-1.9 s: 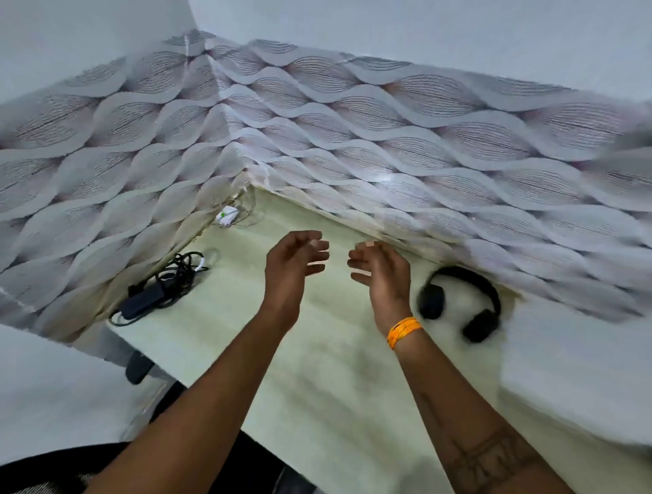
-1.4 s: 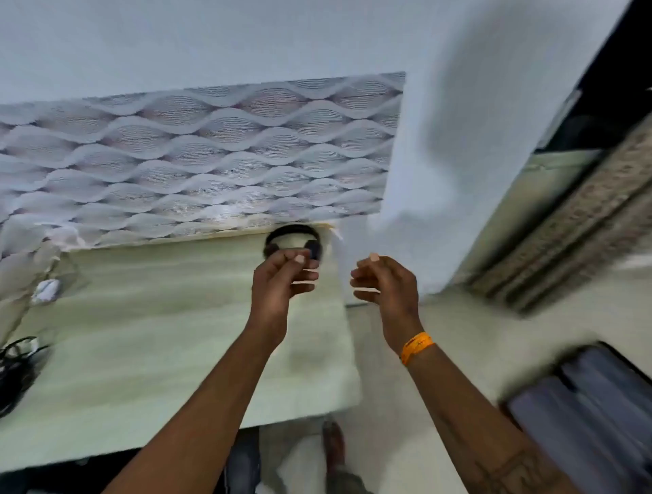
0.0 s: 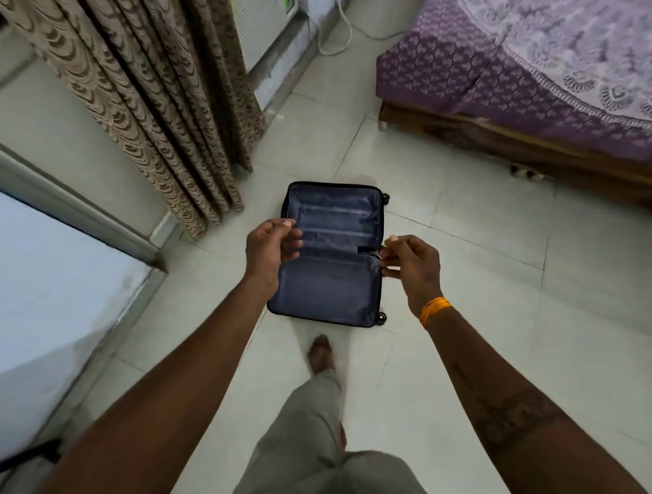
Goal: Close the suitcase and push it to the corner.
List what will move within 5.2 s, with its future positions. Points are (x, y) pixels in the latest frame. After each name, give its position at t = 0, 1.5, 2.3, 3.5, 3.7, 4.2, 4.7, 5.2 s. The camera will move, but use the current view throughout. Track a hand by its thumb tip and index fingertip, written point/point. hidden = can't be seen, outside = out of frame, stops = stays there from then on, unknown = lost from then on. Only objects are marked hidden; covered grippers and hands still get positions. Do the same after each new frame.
black hard-shell suitcase: (329, 254) (331, 234) (335, 216) (320, 257) (326, 236) (327, 238) (331, 241) (346, 236)
left hand: (290, 226)/(296, 226) (285, 209)/(286, 203) (267, 180)/(274, 179) (260, 219)/(261, 221) (268, 214)/(274, 218) (286, 209)/(286, 216) (287, 223)/(286, 225) (301, 228)/(300, 228)
right hand: (391, 238)/(385, 247) (379, 207)/(375, 204) (410, 180)/(393, 186) (370, 237)/(366, 248) (373, 229)/(374, 236) (365, 245)/(369, 243) (370, 239)/(369, 245) (388, 231)/(387, 237)

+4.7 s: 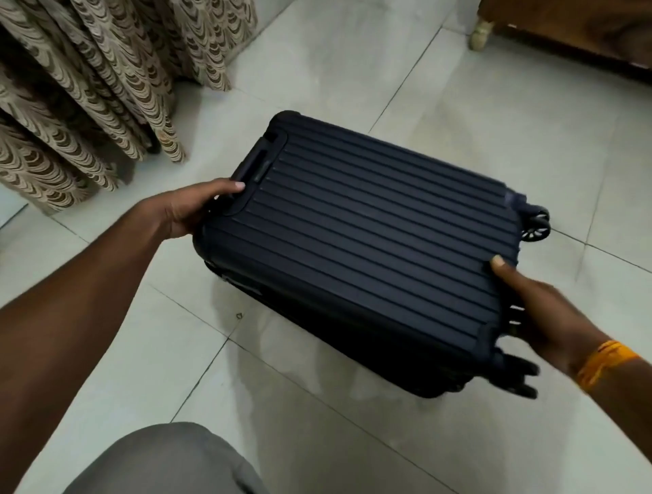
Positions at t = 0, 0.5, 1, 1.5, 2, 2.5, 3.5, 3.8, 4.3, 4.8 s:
black hard-shell suitcase: (362, 250) (406, 242) (403, 260) (423, 271) (424, 261) (421, 257) (421, 253) (421, 251) (423, 225) (416, 219)
left hand: (245, 188)/(250, 198) (280, 205)/(282, 207) (281, 225)/(278, 217) (268, 181)/(281, 200) (322, 188)/(327, 196) (348, 199)/(360, 198) (287, 253)/(293, 255) (291, 245)/(293, 246) (275, 276)/(275, 283) (311, 287)/(316, 282)
right hand: (491, 262)/(473, 277) (560, 241)/(547, 261) (546, 256)/(525, 276) (453, 199)/(475, 181) (358, 189)/(368, 169) (361, 201)/(368, 180) (301, 195)/(324, 149) (303, 288)/(308, 225) (286, 260)/(289, 205) (278, 231)/(292, 192)

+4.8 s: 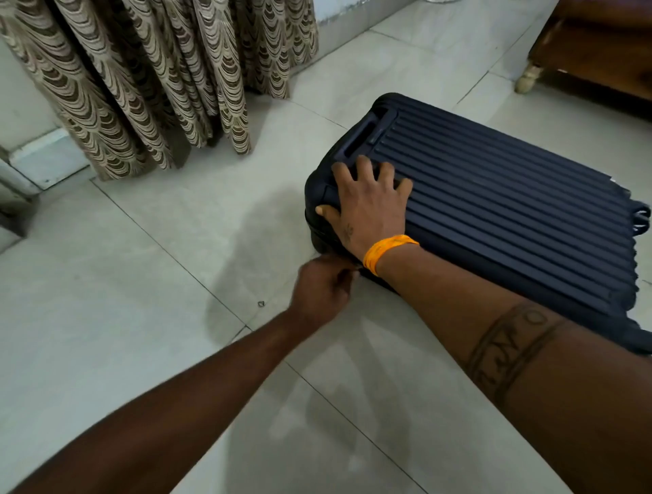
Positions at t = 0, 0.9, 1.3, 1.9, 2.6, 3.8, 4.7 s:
black hard-shell suitcase: (479, 209) (435, 208) (429, 198) (414, 198) (396, 183) (392, 157) (385, 168)
left hand: (350, 276)/(356, 272) (341, 253)/(342, 258) (333, 250)/(332, 254) (341, 247)/(346, 249) (362, 306)/(365, 310) (346, 261)/(350, 263) (364, 279)/(366, 282)
right hand: (326, 207)/(347, 171) (340, 198)/(347, 146) (385, 263)/(371, 198) (453, 332)/(480, 260) (371, 299)/(414, 236) (476, 220)/(510, 164) (397, 265)/(443, 245)

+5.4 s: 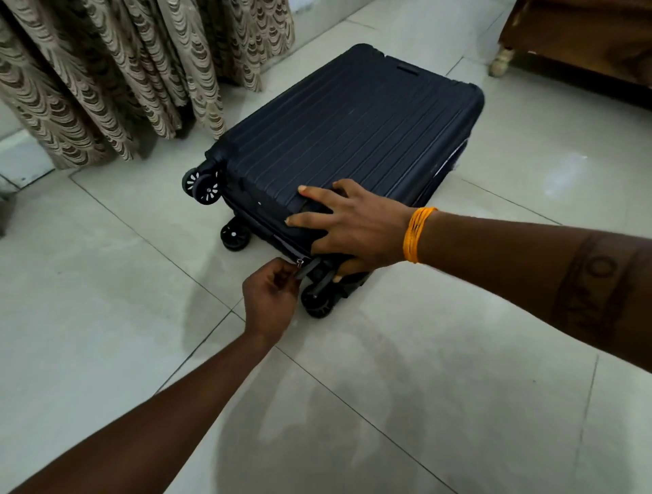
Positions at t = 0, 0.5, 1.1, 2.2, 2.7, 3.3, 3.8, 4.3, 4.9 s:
black hard-shell suitcase: (341, 163) (346, 157) (345, 162) (334, 182) (335, 183) (417, 35) outside outside outside
left hand: (295, 277)/(297, 280) (306, 288)/(308, 293) (286, 273)/(254, 241) (297, 108)/(279, 123) (311, 92)/(285, 119) outside outside outside outside
right hand: (338, 271)/(320, 242) (261, 262)/(259, 222) (305, 283)/(312, 293) (431, 164)/(438, 183) (417, 134)/(432, 151) outside outside outside outside

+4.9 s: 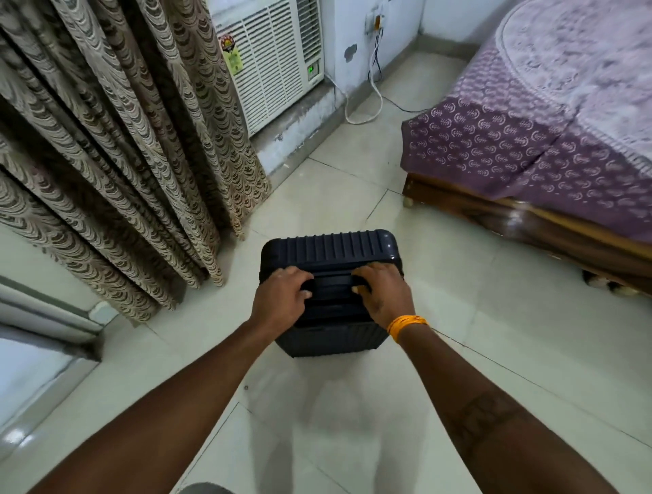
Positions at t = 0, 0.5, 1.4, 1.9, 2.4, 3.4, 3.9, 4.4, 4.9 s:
black hard-shell suitcase: (331, 292) (391, 335) hidden hidden hidden hidden hidden hidden hidden
left hand: (308, 294)/(311, 279) (347, 293)/(355, 264) unknown
right hand: (360, 288)/(357, 276) (455, 289)/(442, 268) unknown

